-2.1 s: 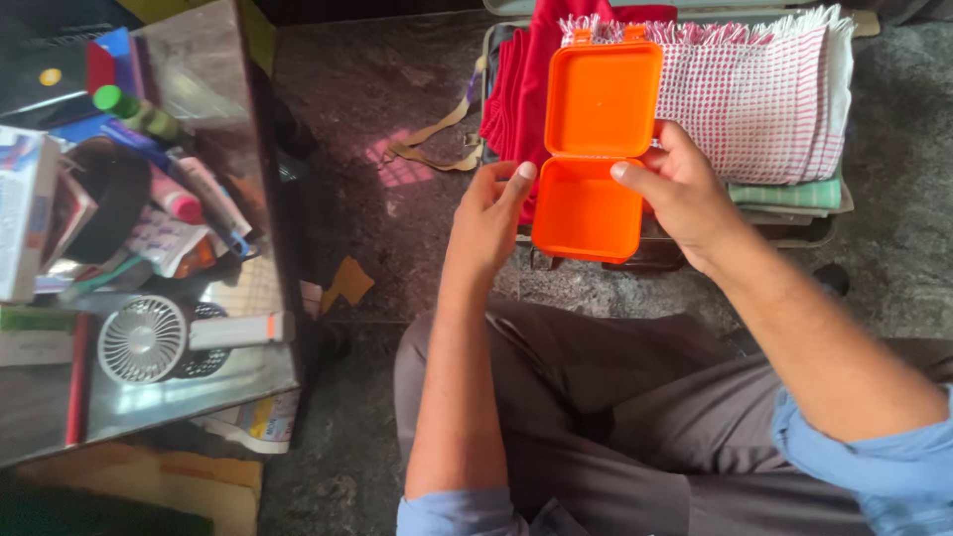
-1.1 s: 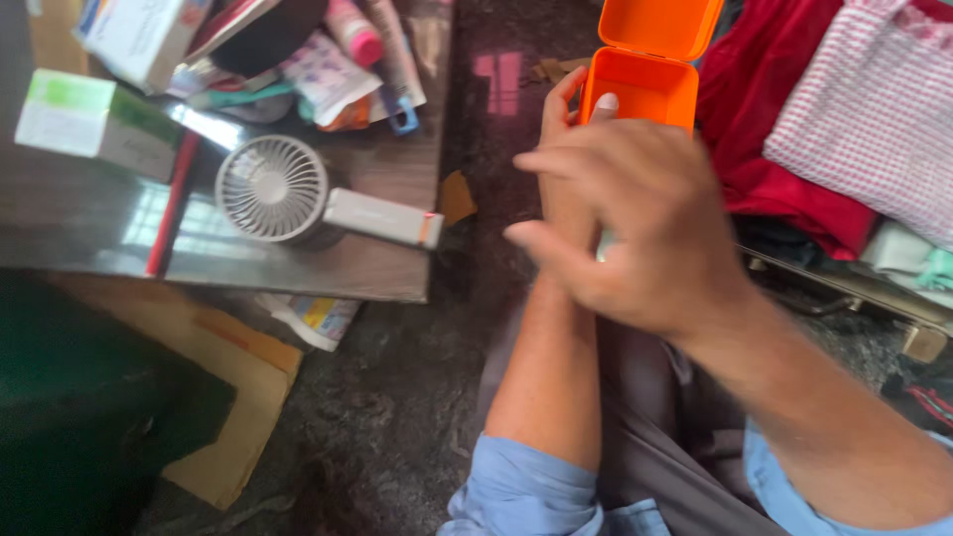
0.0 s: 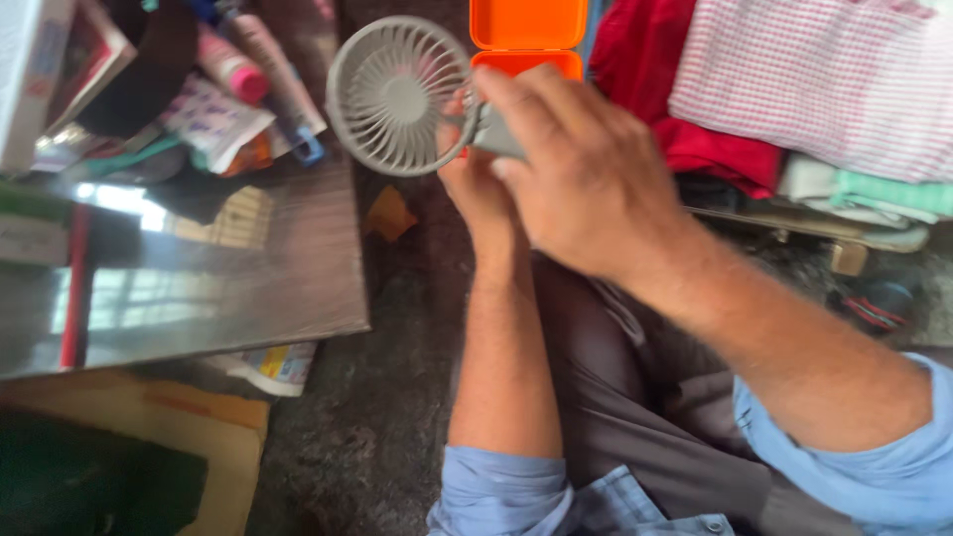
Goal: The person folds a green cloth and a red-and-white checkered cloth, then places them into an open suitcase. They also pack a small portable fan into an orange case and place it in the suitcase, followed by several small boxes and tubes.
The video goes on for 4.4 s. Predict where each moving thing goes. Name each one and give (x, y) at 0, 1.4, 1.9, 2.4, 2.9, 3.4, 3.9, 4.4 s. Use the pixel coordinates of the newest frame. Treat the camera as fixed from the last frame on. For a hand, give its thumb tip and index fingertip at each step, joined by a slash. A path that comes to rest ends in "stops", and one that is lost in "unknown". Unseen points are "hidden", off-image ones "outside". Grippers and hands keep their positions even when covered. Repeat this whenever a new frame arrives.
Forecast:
orange plastic case: (527, 42) (793, 54) (795, 42) (810, 55) (810, 67) (821, 53) (879, 78) (897, 79)
small grey portable fan: (420, 101) (775, 90) (775, 88) (779, 95) (765, 111) (801, 89) (820, 111) (784, 123)
left hand: (486, 115)/(493, 95) (724, 81)/(721, 55) (718, 80)/(714, 57) (715, 86)/(717, 63) (737, 121)/(727, 86) (728, 78)/(728, 67) (736, 126)/(757, 96) (731, 126)/(752, 100)
right hand: (497, 173)/(486, 69) (808, 141)/(855, 73) (814, 139)/(841, 70) (831, 150)/(848, 83) (823, 148)/(828, 109) (855, 146)/(873, 110) (804, 143)/(886, 55) (739, 178)/(872, 32)

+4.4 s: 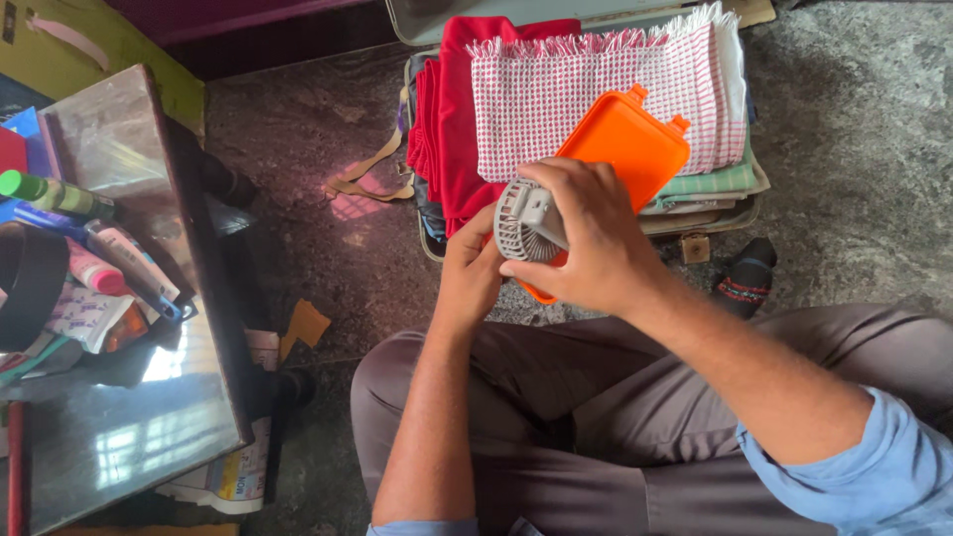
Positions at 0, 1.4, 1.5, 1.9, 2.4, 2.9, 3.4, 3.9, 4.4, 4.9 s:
orange plastic case: (614, 164) (541, 166) (544, 165) (540, 168) (519, 168) (517, 213) (517, 216) (526, 215) (532, 220) (539, 216)
left hand: (515, 225)/(527, 201) (471, 205)/(504, 186) (478, 204)/(507, 185) (500, 215)/(505, 181) (498, 217)/(489, 169) (428, 191)/(474, 168) (491, 216)/(464, 168) (495, 218)/(497, 171) (481, 198)/(498, 171) (526, 222)/(501, 162)
right hand: (509, 271)/(525, 165) (536, 285)/(545, 201) (546, 284)/(548, 208) (556, 270)/(533, 185) (556, 246)/(571, 133) (576, 204)/(541, 159) (556, 227)/(541, 170) (565, 203)/(550, 158) (572, 208)/(555, 162) (570, 222)/(564, 156)

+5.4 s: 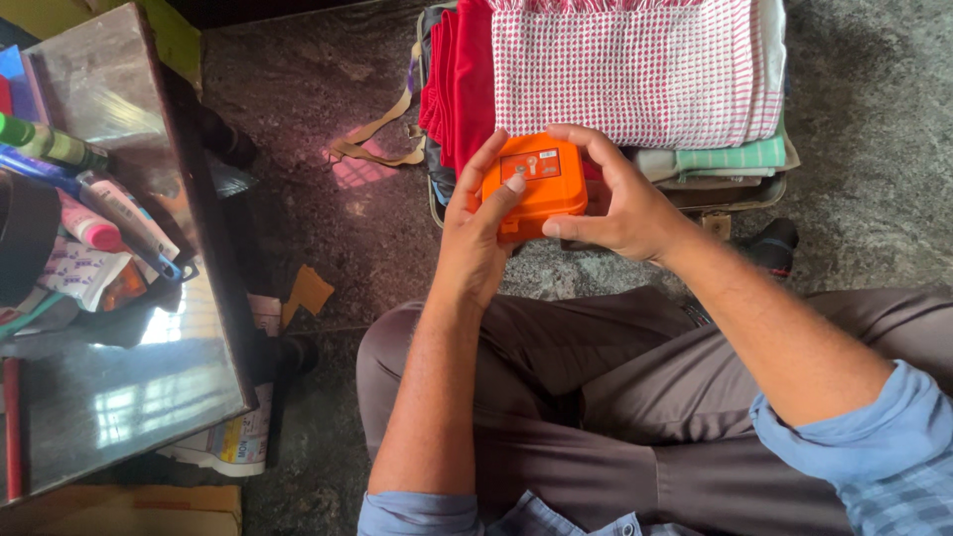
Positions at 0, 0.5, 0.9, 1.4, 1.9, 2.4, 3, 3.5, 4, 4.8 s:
orange plastic case: (535, 185) (537, 185) (543, 190) (535, 196) (530, 200) (529, 206) (539, 199) (716, 131) (742, 152) (715, 149)
left hand: (514, 182)/(500, 136) (508, 181)/(502, 139) (534, 217)/(509, 155) (534, 213)/(512, 159) (557, 241)/(516, 160) (547, 229)/(519, 169) (555, 238)/(524, 164) (591, 198)/(579, 155) (690, 197)/(664, 164) (685, 182)/(657, 159)
right hand: (549, 232)/(549, 134) (550, 223)/(551, 136) (572, 214)/(548, 143) (559, 218)/(541, 155) (557, 234)/(545, 159) (554, 238)/(553, 188) (562, 233)/(548, 142) (745, 170)/(740, 84) (760, 183)/(752, 119) (727, 179)/(742, 121)

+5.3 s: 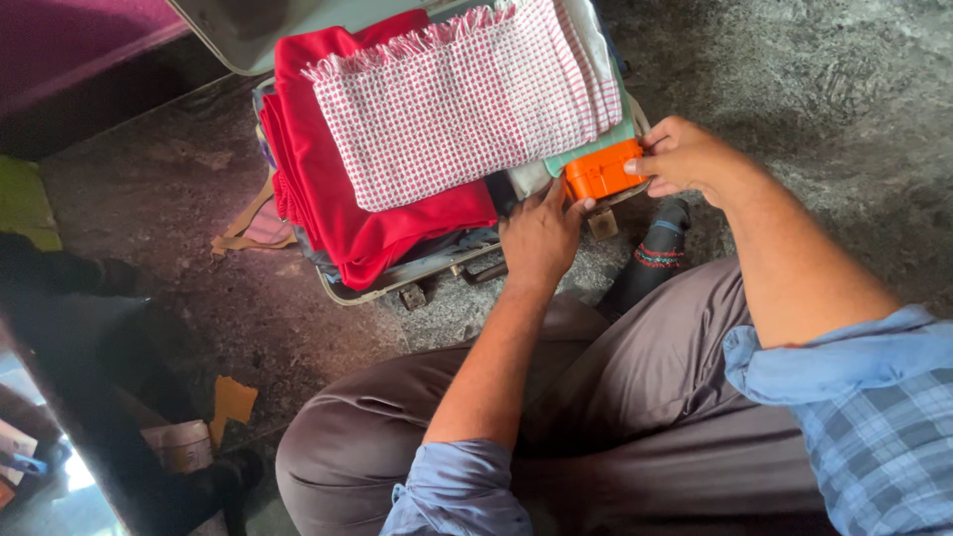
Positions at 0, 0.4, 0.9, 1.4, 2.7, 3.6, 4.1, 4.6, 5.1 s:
orange plastic case: (603, 171) (605, 170) (604, 174) (604, 168) (645, 172) stops
white and purple patterned packet: outside outside outside outside outside (44, 474) (32, 491) (56, 468) (75, 455)
small orange packet: (8, 457) (8, 457) (8, 457) (8, 457) (8, 457) (8, 457) (8, 457) (84, 495) (25, 463)
left hand: (592, 201)/(558, 169) (599, 207)/(569, 196) (591, 216)/(565, 193) (586, 216)/(564, 182) (255, 391)/(203, 360) outside outside outside outside
right hand: (630, 166)/(644, 145) (634, 165)/(648, 140) (632, 165)/(648, 149) (628, 170)/(647, 147) (290, 361)/(272, 338) outside outside outside outside

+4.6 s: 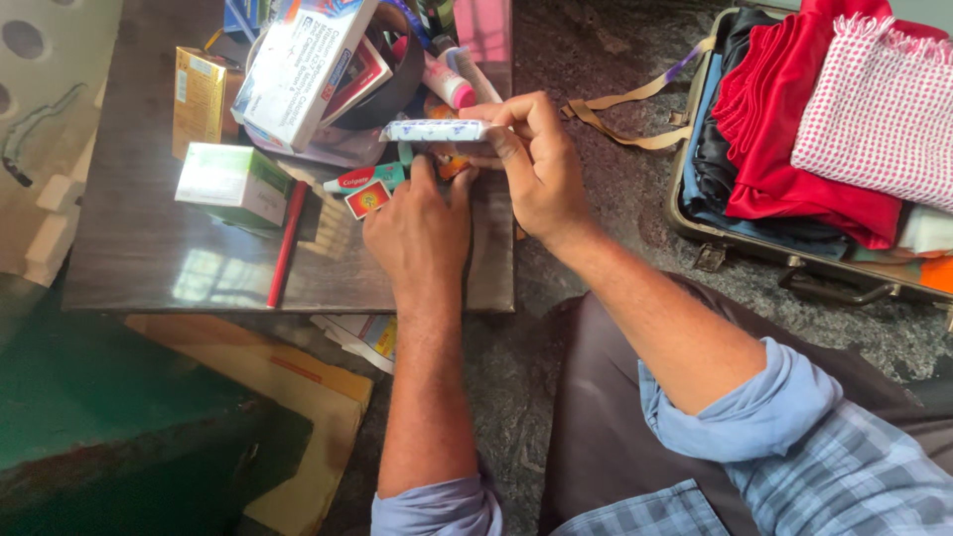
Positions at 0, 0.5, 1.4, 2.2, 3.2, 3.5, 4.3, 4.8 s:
white and purple patterned packet: (438, 131) (471, 126) (524, 106) (815, 113) outside outside outside outside
small orange packet: (451, 165) (461, 106) (435, 143) (742, 146) outside outside outside outside
left hand: (471, 173)/(431, 179) (460, 155)/(448, 153) (447, 153)/(410, 140) (696, 149)/(671, 98) outside outside (937, 250)/(940, 215) (928, 240)/(939, 236)
right hand: (492, 124)/(495, 123) (532, 119)/(530, 115) (587, 111)/(585, 111) (897, 109)/(888, 99) outside outside outside outside

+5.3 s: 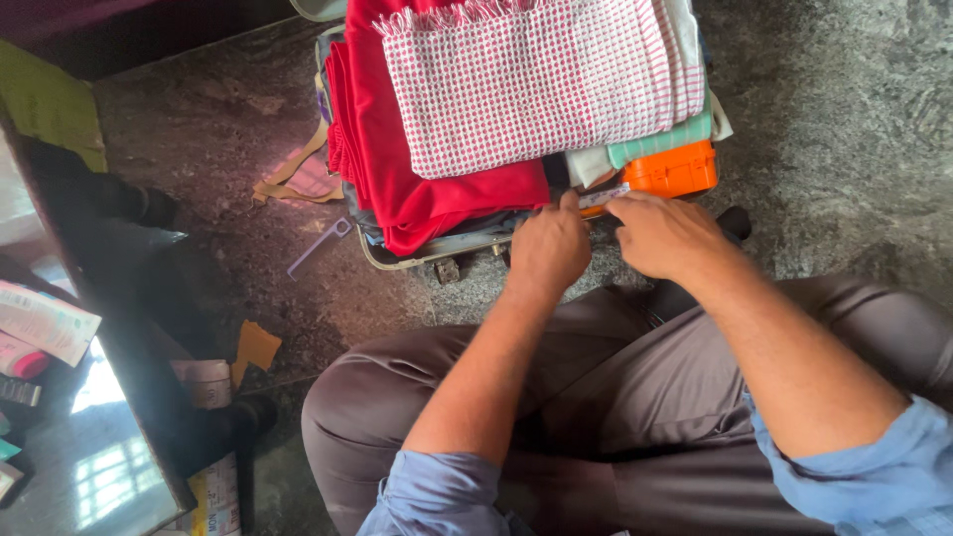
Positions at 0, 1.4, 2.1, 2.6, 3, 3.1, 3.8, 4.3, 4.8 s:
white and purple patterned packet: (602, 195) (530, 253) stops
small orange packet: (596, 210) (386, 389) hidden hidden hidden hidden hidden hidden hidden
red matchbox: outside outside outside outside outside outside (30, 516) (60, 528) (60, 519)
left hand: (581, 226)/(568, 207) (203, 531)/(188, 514) outside (16, 514)/outside outside outside outside outside outside
right hand: (622, 229)/(614, 202) (160, 466)/(144, 456) outside (7, 524)/outside (40, 455)/outside (46, 465)/outside (24, 496)/outside outside outside

